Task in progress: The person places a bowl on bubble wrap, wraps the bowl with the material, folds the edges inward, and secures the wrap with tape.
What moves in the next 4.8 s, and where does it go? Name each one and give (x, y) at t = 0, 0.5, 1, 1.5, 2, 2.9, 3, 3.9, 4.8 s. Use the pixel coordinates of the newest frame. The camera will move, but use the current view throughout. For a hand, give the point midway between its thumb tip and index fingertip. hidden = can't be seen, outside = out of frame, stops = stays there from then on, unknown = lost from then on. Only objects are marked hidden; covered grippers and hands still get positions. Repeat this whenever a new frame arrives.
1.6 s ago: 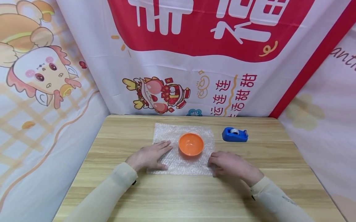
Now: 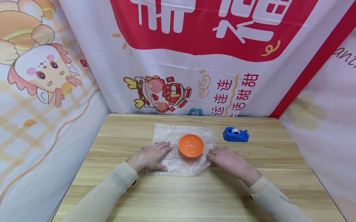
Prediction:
right hand: (207, 160) (206, 157) (206, 155) (204, 148) (198, 145) (194, 145) (194, 145) (194, 153) (194, 156)

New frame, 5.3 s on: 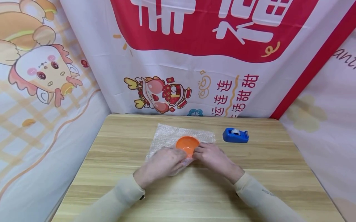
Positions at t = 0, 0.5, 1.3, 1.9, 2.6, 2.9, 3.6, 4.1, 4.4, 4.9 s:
left hand: (184, 161) (186, 162) (183, 163) (178, 162) (180, 165) (180, 165) (180, 164) stops
right hand: (191, 158) (190, 158) (204, 137) (206, 140) (202, 137) (198, 138) (190, 146) (194, 150) (193, 151) (192, 155)

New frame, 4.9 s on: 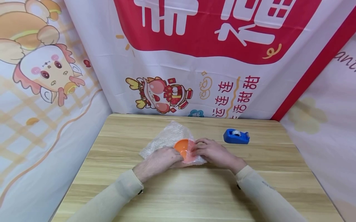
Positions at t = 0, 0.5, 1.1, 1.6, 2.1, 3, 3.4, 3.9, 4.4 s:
bubble wrap sheet: (176, 145) (176, 144) (179, 141) (186, 144) (188, 144) stops
left hand: (178, 163) (183, 164) (186, 163) (179, 164) (177, 164) (172, 167) stops
right hand: (193, 156) (191, 157) (186, 160) (189, 158) (187, 158) (211, 144) (215, 148) (211, 146) (210, 137)

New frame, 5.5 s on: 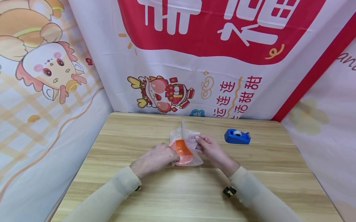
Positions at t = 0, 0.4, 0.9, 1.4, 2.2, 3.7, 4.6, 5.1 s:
bubble wrap sheet: (185, 147) (183, 148) (181, 148) (181, 147) (181, 148) (179, 149) stops
left hand: (171, 164) (171, 164) (171, 163) (174, 161) (174, 162) (175, 167) (164, 128) (162, 123)
right hand: (191, 137) (185, 144) (180, 151) (177, 160) (186, 151) (183, 167) (181, 165) (181, 165)

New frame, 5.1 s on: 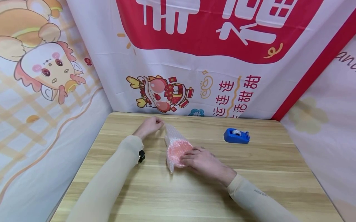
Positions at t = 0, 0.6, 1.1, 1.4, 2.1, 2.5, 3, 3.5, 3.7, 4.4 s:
left hand: (162, 123) (167, 126) (168, 120) (168, 122) (172, 130) (174, 129) (181, 142) (179, 148) (178, 150) (176, 156)
right hand: (181, 164) (181, 164) (181, 164) (181, 164) (181, 163) (182, 164) (183, 163) (185, 160) (184, 159) (186, 157)

